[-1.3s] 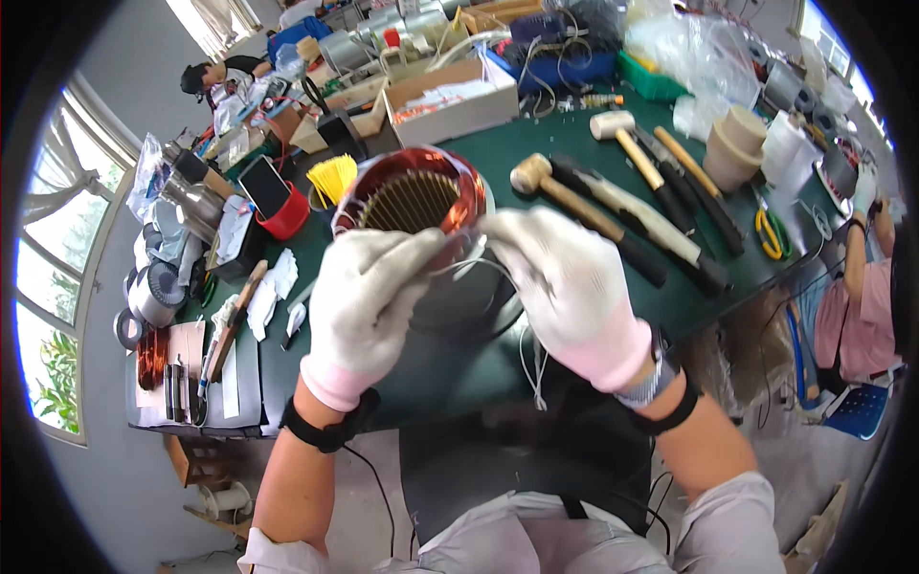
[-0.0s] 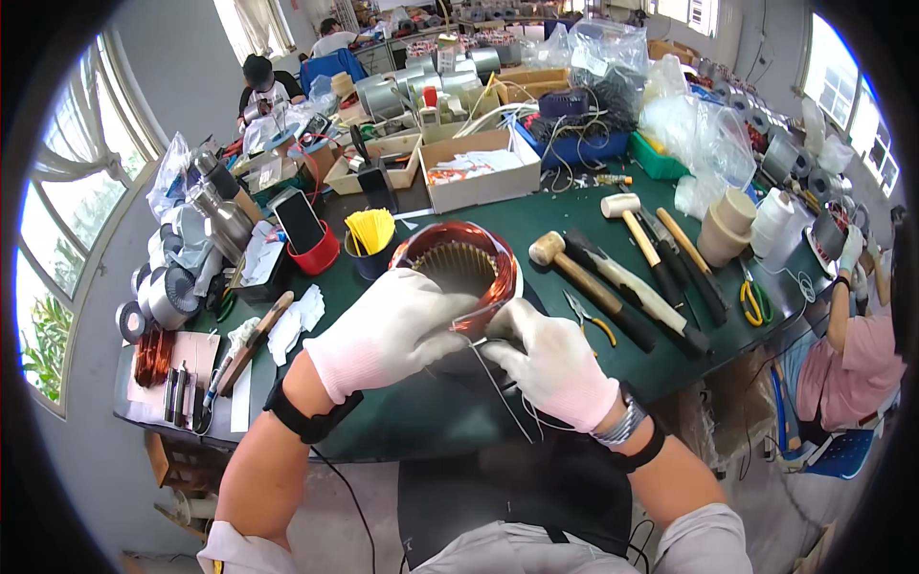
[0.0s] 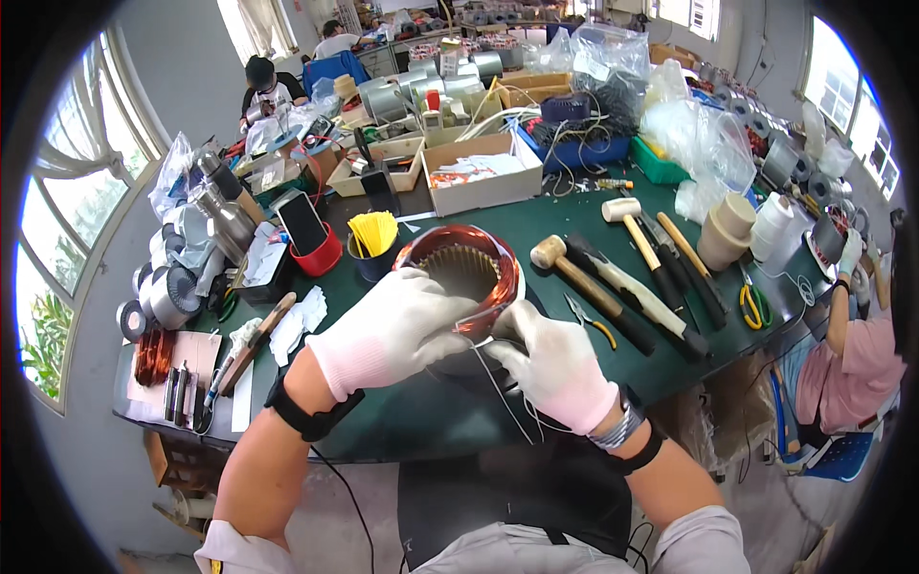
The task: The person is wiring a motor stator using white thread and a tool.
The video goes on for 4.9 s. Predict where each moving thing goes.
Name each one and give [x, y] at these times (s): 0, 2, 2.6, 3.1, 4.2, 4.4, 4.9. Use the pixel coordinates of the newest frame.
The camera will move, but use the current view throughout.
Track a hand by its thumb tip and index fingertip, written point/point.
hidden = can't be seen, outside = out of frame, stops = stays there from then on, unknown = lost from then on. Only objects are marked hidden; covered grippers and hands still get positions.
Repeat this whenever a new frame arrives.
white lacing thread: [537, 416] [494, 307] [594, 405] [491, 446] [489, 359] [519, 392] [469, 403]
thin metal lacing needle: [504, 396] hidden hidden [523, 350] hidden hidden [479, 343]
left hand: [458, 349]/[474, 315] [470, 340]/[486, 313] [474, 348]/[494, 314] [479, 346]/[497, 318] [461, 339]/[463, 306] [464, 337]/[469, 305] [460, 345]/[467, 310]
right hand: [492, 352]/[499, 326] [553, 388]/[543, 380] [721, 459]/[720, 454] [524, 370]/[507, 358] [517, 451]/[503, 419] [601, 374]/[592, 341] [503, 362]/[500, 347]

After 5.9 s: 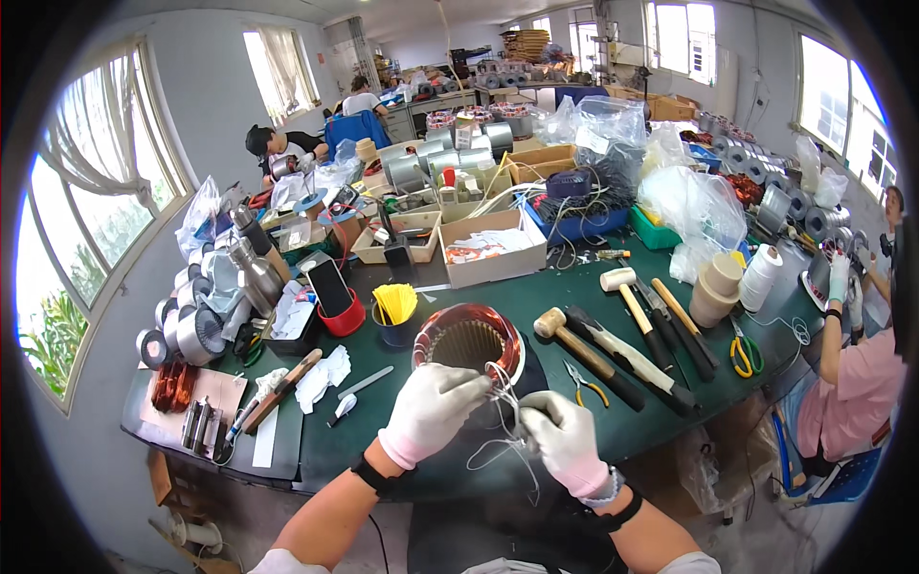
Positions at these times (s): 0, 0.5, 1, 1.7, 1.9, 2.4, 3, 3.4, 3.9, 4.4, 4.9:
motor stator with copper windings: [468, 356] [469, 356] [470, 358] [474, 361] [481, 366] [502, 396] [490, 388] [470, 358] [483, 373] [508, 401] [483, 362]
white lacing thread: [503, 423] [527, 425] [575, 423] [660, 461] [699, 486] [582, 457] [549, 432] [540, 418] [529, 400] stops
left hand: [480, 402]/[488, 385] [485, 397]/[493, 386] [494, 405]/[502, 386] [514, 411]/[518, 391] [522, 420]/[527, 384] [533, 443]/[529, 409] [523, 425]/[516, 416] [497, 414]/[506, 394] [512, 427]/[522, 398] [520, 438]/[528, 419] [510, 408]/[509, 378]
right hand: [527, 414]/[520, 415] [653, 500]/[629, 509] [749, 498]/[749, 499] [768, 486]/[767, 484] [774, 469]/[776, 465] [599, 418]/[600, 418] [550, 437]/[541, 445] [518, 378]/[511, 394] [572, 400]/[586, 427] [597, 397]/[604, 424] [553, 399]/[565, 422]

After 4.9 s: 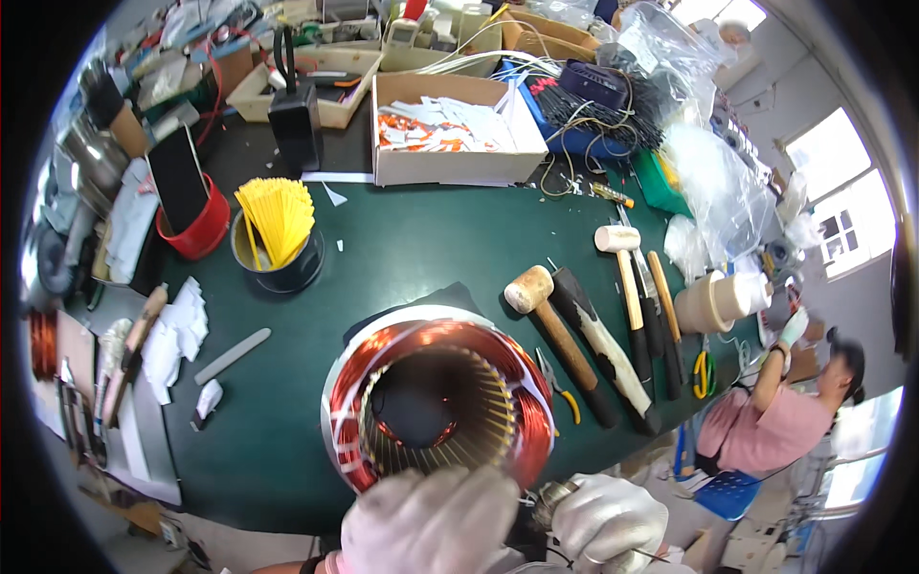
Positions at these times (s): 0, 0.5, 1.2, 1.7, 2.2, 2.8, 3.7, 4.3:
motor stator with copper windings: [438, 409] [435, 418] [441, 424] [437, 412] [446, 418] [436, 413] [428, 412] [446, 449]
white lacing thread: [531, 498] [504, 512] [489, 523] [497, 517] [552, 463] [512, 470] [449, 477] [501, 549]
thin metal lacing needle: [649, 555] hidden hidden hidden [630, 488] [651, 538] [435, 465] [455, 507]
left hand: [493, 510]/[505, 482] [450, 521]/[467, 482] [443, 486]/[460, 469] [453, 468]/[463, 470] [520, 534]/[529, 516] [500, 522]/[514, 479] [413, 467]/[431, 459] [433, 471]/[469, 431]
right hand: outside/[588, 556] [541, 551]/[553, 555] outside outside [653, 501]/[618, 497] [609, 551]/[588, 536] [478, 488]/[477, 470] [474, 524]/[467, 448]

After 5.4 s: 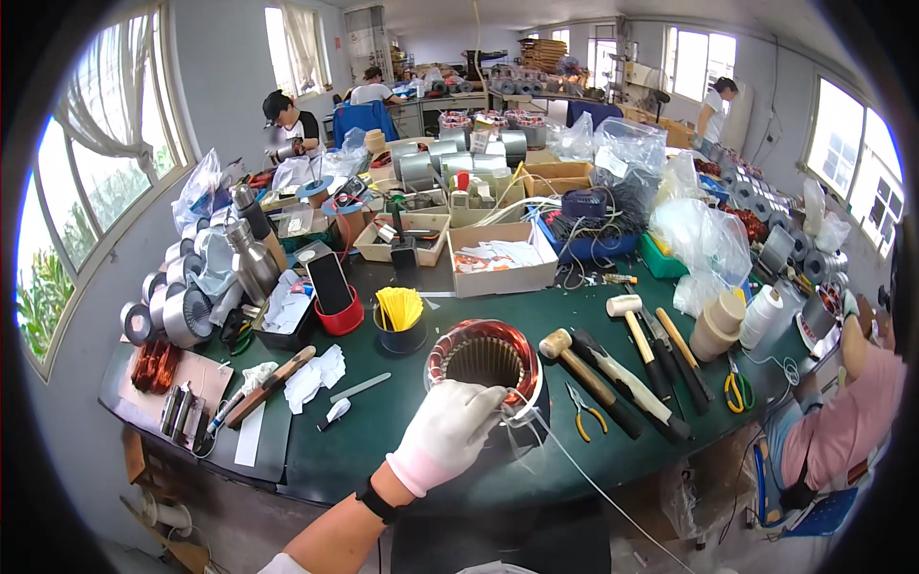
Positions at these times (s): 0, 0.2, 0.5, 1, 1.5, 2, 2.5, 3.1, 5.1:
white lacing thread: [567, 456] [517, 436] [524, 447] [570, 484] [524, 456] [522, 431] [525, 430] [506, 431] [533, 440]
thin metal lacing needle: [654, 481] [662, 485] hidden hidden hidden hidden hidden [511, 429] hidden
left hand: [495, 419]/[510, 395] [497, 430]/[516, 405] [499, 423]/[513, 400] [499, 424]/[514, 401] [496, 423]/[509, 403] [496, 425]/[509, 403] [476, 414]/[494, 397] [479, 425]/[501, 385] [504, 424]/[518, 406]
right hand: [700, 541]/[699, 543] [662, 514]/[664, 513] [550, 502]/[542, 493] [643, 523]/[642, 511] [548, 410]/[527, 413] [532, 455]/[526, 469] [563, 457]/[566, 431] [517, 437]/[530, 429] [550, 498]/[536, 491]

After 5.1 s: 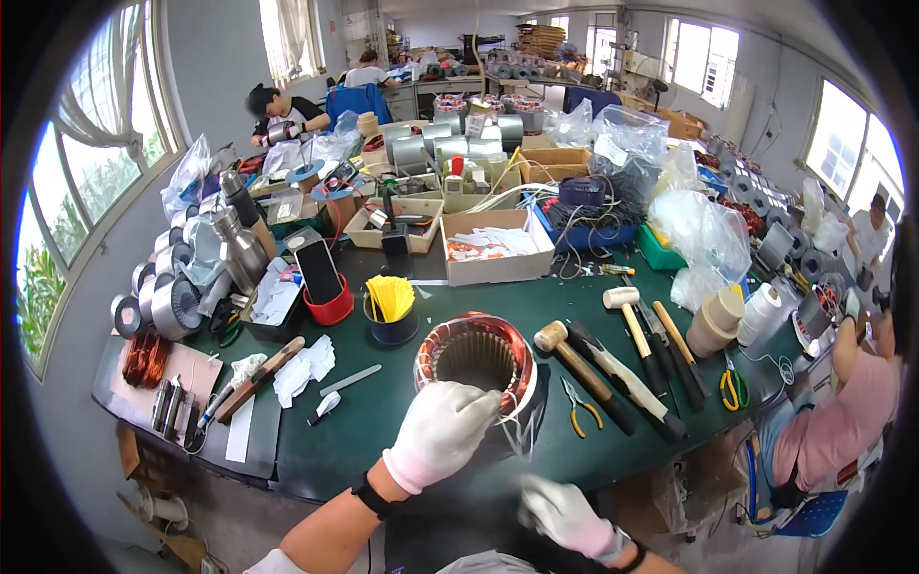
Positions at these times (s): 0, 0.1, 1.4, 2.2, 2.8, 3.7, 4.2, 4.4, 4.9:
motor stator with copper windings: [475, 367] [472, 368] [496, 416] [490, 403] [487, 414] [474, 379] [477, 368] stops
white lacing thread: [520, 433] [554, 467] [535, 452] [527, 446] [526, 445] [525, 445] [508, 433] [504, 442] [480, 477]
left hand: [487, 417]/[499, 399] [486, 417]/[496, 401] [516, 466]/[526, 446] [503, 467]/[524, 445] [522, 467]/[531, 441] [503, 442]/[514, 410] [485, 423]/[494, 401] [476, 423]/[485, 401] [454, 406]/[455, 380]
right hand: [539, 492]/[527, 485] [613, 516]/[604, 508] [556, 459]/[538, 437] [549, 455]/[536, 432] [578, 508]/[591, 520] [549, 454]/[549, 471] [538, 456]/[528, 470] [525, 453]/[516, 471] [516, 511]/[524, 484]

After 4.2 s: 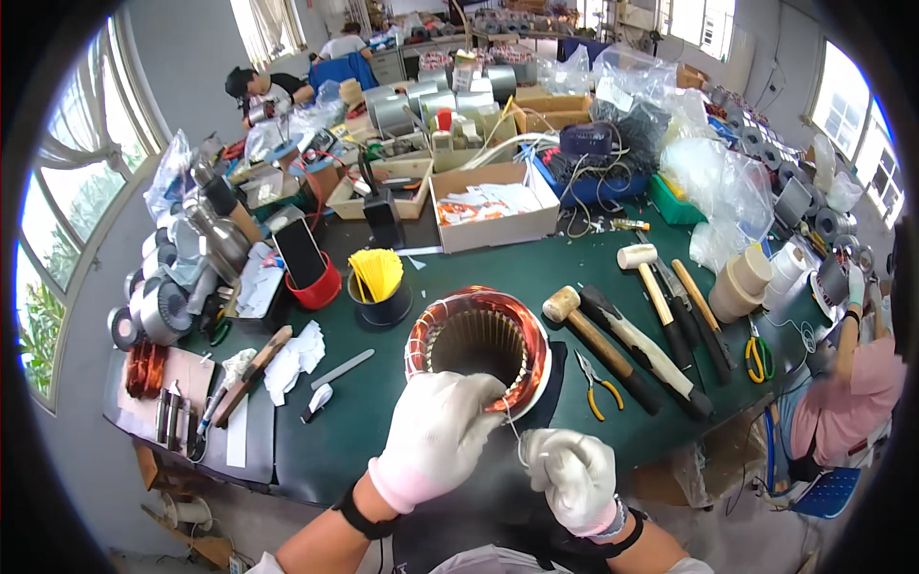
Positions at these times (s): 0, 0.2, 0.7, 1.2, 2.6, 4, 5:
white lacing thread: [515, 433] [512, 443] [486, 481] [476, 402] [553, 444] [513, 425] [509, 508]
left hand: [489, 419]/[499, 394] [479, 419]/[487, 395] [454, 398]/[452, 370] [471, 410]/[479, 378] [479, 407]/[497, 383] [479, 418]/[502, 396] [476, 415]/[495, 396]
right hand: [552, 464]/[540, 478] [535, 462]/[526, 479] [528, 519]/[537, 489] [506, 433]/[504, 418] [634, 503]/[625, 508] [526, 423]/[509, 387] [515, 428]/[489, 411]

